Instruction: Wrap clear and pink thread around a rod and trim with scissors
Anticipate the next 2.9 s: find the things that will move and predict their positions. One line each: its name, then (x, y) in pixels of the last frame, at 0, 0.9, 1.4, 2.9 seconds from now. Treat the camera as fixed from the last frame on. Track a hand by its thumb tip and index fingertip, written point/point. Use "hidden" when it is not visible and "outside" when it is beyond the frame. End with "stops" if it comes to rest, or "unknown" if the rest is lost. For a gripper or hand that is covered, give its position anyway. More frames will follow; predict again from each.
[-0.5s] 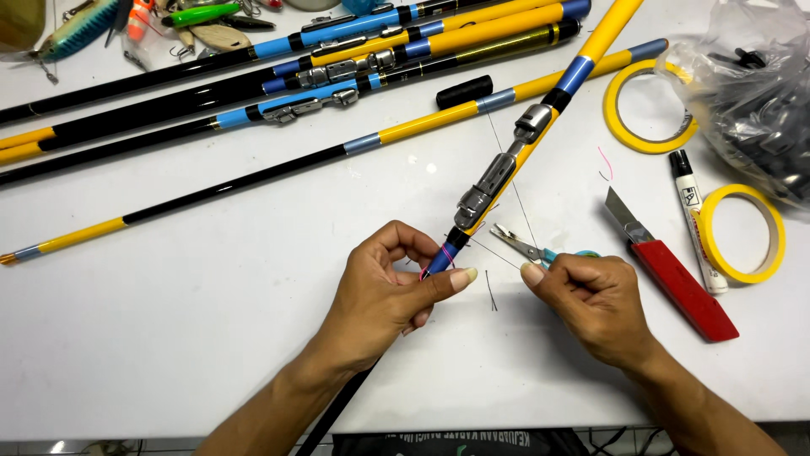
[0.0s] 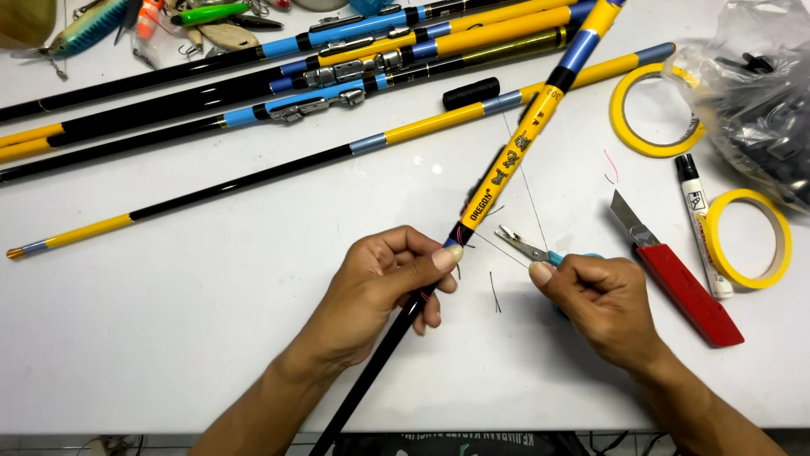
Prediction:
left hand: (453, 256)/(449, 265) (471, 269)/(445, 250) (473, 273)/(447, 270) (453, 270)/(446, 240)

